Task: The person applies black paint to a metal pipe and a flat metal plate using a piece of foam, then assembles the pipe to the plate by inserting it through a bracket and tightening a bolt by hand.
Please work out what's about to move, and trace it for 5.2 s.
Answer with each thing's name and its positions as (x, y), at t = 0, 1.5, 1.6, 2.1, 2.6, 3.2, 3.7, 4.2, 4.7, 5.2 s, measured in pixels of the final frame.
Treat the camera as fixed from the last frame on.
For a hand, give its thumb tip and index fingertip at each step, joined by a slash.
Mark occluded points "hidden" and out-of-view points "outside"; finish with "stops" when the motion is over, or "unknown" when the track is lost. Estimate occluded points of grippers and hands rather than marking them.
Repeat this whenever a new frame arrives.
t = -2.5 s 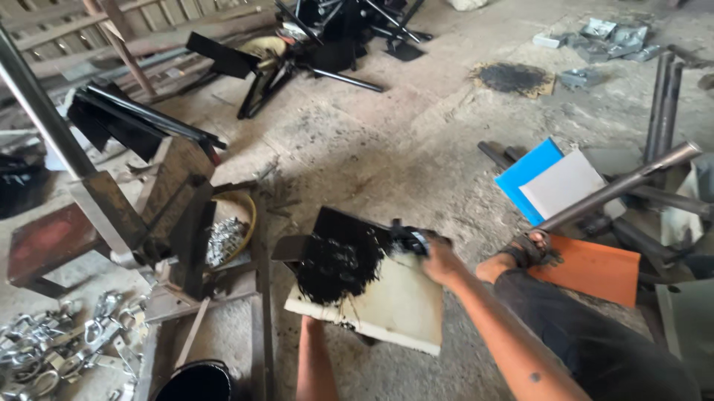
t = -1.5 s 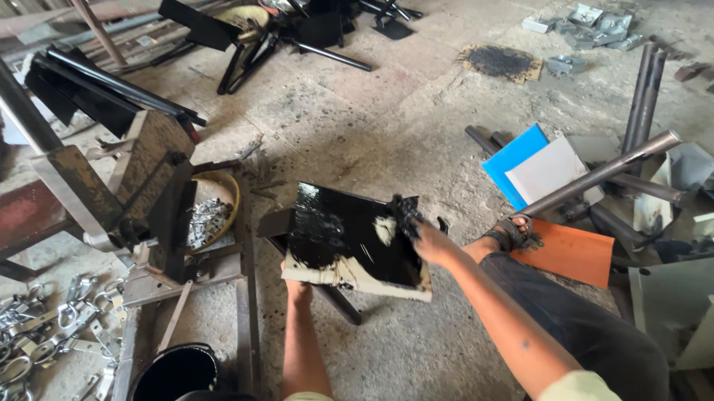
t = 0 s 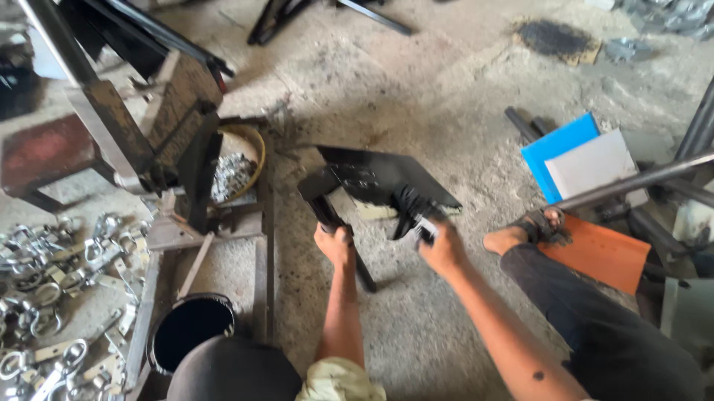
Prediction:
hoe with cream blade painted black: (363, 184) (347, 183) (349, 185) (353, 195) (413, 224) (397, 189) (385, 226) (404, 227) (410, 222) (410, 219)
black paint-soaked foam rag: (413, 212) (445, 196) (466, 206) (479, 259) (481, 171) (527, 150) (493, 246) (468, 270) (456, 263) (439, 248)
left hand: (342, 222)/(339, 221) (324, 226)/(325, 220) (325, 228)/(324, 221) (371, 238)/(377, 243) (383, 267)/(387, 263) (391, 259)/(399, 264) (402, 280)/(415, 283) (410, 287)/(423, 292) (412, 293)/(423, 301) (394, 360)/(389, 321)
right hand: (415, 236)/(417, 215) (444, 220)/(449, 208) (468, 217)/(475, 210) (489, 250)/(479, 238) (492, 180)/(506, 170) (529, 163)/(520, 159) (504, 243)/(494, 240) (471, 267)/(465, 260) (456, 266)/(453, 253) (432, 257)/(436, 247)

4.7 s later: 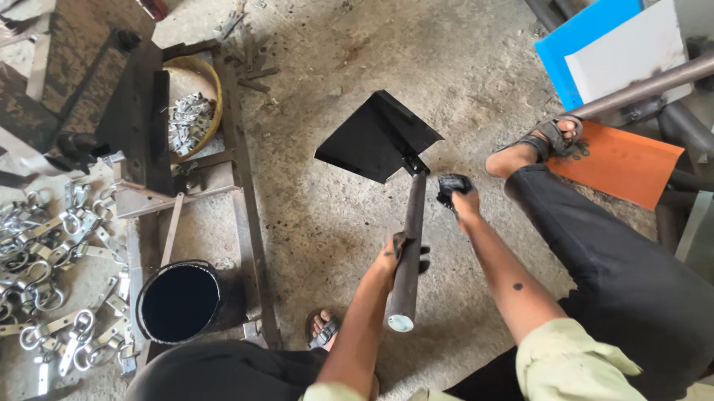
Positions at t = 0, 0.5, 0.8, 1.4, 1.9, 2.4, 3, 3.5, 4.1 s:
hoe with cream blade painted black: (393, 150) (391, 152) (386, 147) (384, 154) (389, 178) (402, 183) (414, 179) (420, 165) (451, 166)
black paint-soaked foam rag: (452, 187) (431, 168) (421, 168) (411, 189) (400, 280) (394, 307) (404, 248) (425, 195) (401, 255)
left hand: (401, 235)/(414, 240) (383, 327)/(375, 281) (381, 333)/(386, 313) (378, 348)/(379, 330) (382, 357)/(365, 340) (375, 353)/(358, 331) (352, 351)/(340, 335) (340, 353)/(327, 334) (399, 290)/(383, 256)
right hand: (451, 191)/(448, 176) (424, 180)/(428, 167) (423, 174)/(424, 165) (413, 195)/(410, 189) (416, 307)/(393, 281) (404, 335)/(387, 318) (398, 283)/(405, 262) (415, 221)/(421, 197) (394, 299)/(392, 246)

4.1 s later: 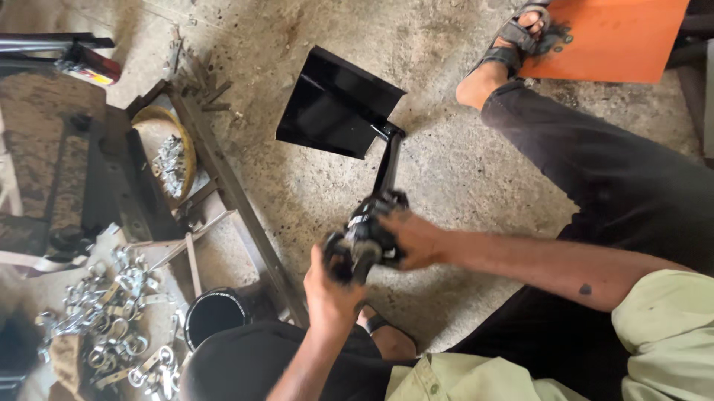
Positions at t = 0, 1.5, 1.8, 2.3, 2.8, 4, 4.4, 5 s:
hoe with cream blade painted black: (374, 125) (353, 177) (331, 182) (336, 192) (316, 177) (307, 285) (322, 289) (318, 264)
black paint-soaked foam rag: (379, 221) (354, 215) (377, 166) (330, 229) (326, 198) (304, 156) (297, 175) (326, 179)
left hand: (367, 259)/(340, 234) (282, 300)/(254, 272) (289, 290)/(255, 262) (295, 267)/(257, 243) (310, 276)/(264, 245) (276, 207)/(215, 210) (290, 225)/(227, 221) (286, 201)/(228, 178)
right hand: (386, 263)/(367, 215) (327, 234)/(331, 225) (358, 180)/(370, 162) (303, 250)/(316, 220) (327, 213)/(319, 202) (335, 173)/(308, 158) (326, 187)/(292, 180) (317, 184)/(305, 176)

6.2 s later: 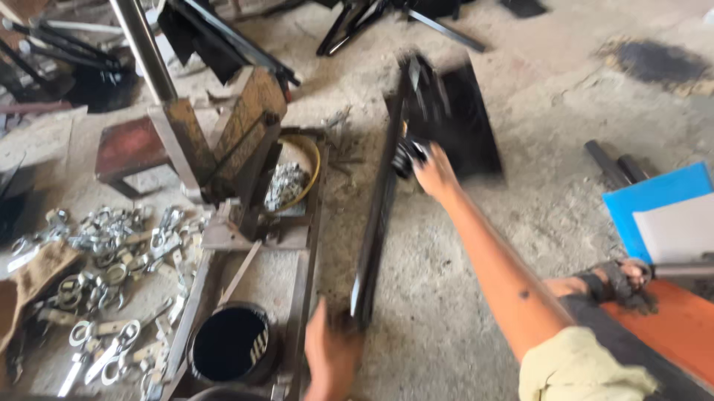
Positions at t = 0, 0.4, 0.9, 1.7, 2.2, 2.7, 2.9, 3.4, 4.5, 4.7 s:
black paint-soaked foam rag: (409, 156) (459, 204) (499, 254) (706, 317) (689, 379) outside outside (608, 382) (427, 315) (357, 319)
hoe with orange blade: (664, 323) (664, 323) (664, 323) (664, 323) (630, 314) (666, 344) (620, 338) (442, 306) (431, 325) (433, 303)
left hand: (357, 315)/(334, 287) (410, 202)/(393, 167) (368, 257)/(356, 235) (443, 271)/(434, 240) (608, 295)/(601, 241) (656, 326)/(676, 313) (615, 324)/(631, 316) (433, 304)/(428, 281) (380, 374)/(355, 361) (384, 370)/(363, 359)
right hand: (413, 163)/(417, 150) (470, 201)/(469, 182) (509, 260)/(523, 244) outside (691, 375)/(678, 362) outside outside (608, 381)/(615, 385) (424, 314)/(427, 310) (359, 324)/(358, 316)

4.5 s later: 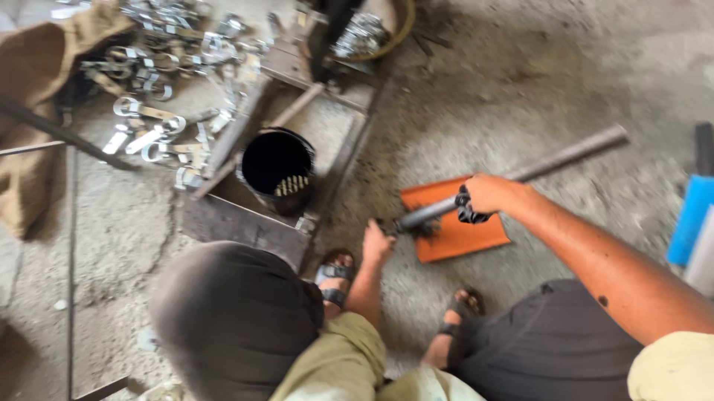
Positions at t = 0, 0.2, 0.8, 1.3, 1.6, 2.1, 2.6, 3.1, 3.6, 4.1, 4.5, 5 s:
black paint-soaked foam rag: (470, 206) (406, 183) (273, 168) (272, 175) (266, 154) (282, 151) (289, 163) (278, 157) (284, 154) (312, 153) (284, 152) (349, 177)
hoe with orange blade: (448, 217) (452, 198) stops
left hand: (395, 237)/(376, 219) (400, 235)/(383, 220) (393, 215)/(377, 206) (389, 206)/(377, 203) (383, 193)/(373, 192) (376, 187)/(368, 190) (363, 190)/(353, 196) (319, 190)/(312, 186) (317, 192)/(311, 190) (314, 191)/(311, 189) (311, 188)/(309, 187) (307, 180)/(306, 181)
right hand: (468, 204)/(471, 202) (406, 189)/(407, 181) (276, 163)/(273, 159) (272, 173)/(267, 169) (270, 164)/(258, 151) (282, 155)/(280, 142) (283, 166)/(294, 156) (284, 158)/(288, 144) (285, 156)/(290, 139) (308, 152)/(312, 145) (281, 160)/(292, 149) (348, 181)/(346, 174)

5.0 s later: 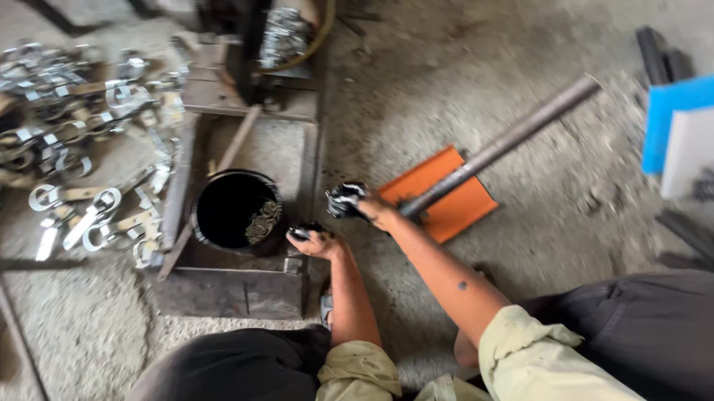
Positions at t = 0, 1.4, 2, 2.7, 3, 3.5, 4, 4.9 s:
black paint-soaked foam rag: (347, 200) (415, 228) (419, 227) (417, 225) (418, 238) (490, 221) (542, 213) (502, 232)
hoe with orange blade: (441, 192) (447, 204) (452, 203) (449, 204) (445, 205) (442, 207) (451, 210) (458, 205)
left hand: (307, 219)/(306, 219) (439, 189)/(434, 167) (444, 183)/(441, 168) (443, 181)/(443, 167) (442, 181)/(441, 164) (442, 184)/(440, 169) (454, 191)/(458, 173) (458, 170)/(462, 165)
right hand: (347, 205)/(343, 198) (413, 235)/(409, 219) (406, 243)/(406, 224) (411, 247)/(406, 232) (424, 251)/(416, 238) (487, 223)/(485, 220) (544, 224)/(533, 207) (510, 246)/(504, 227)

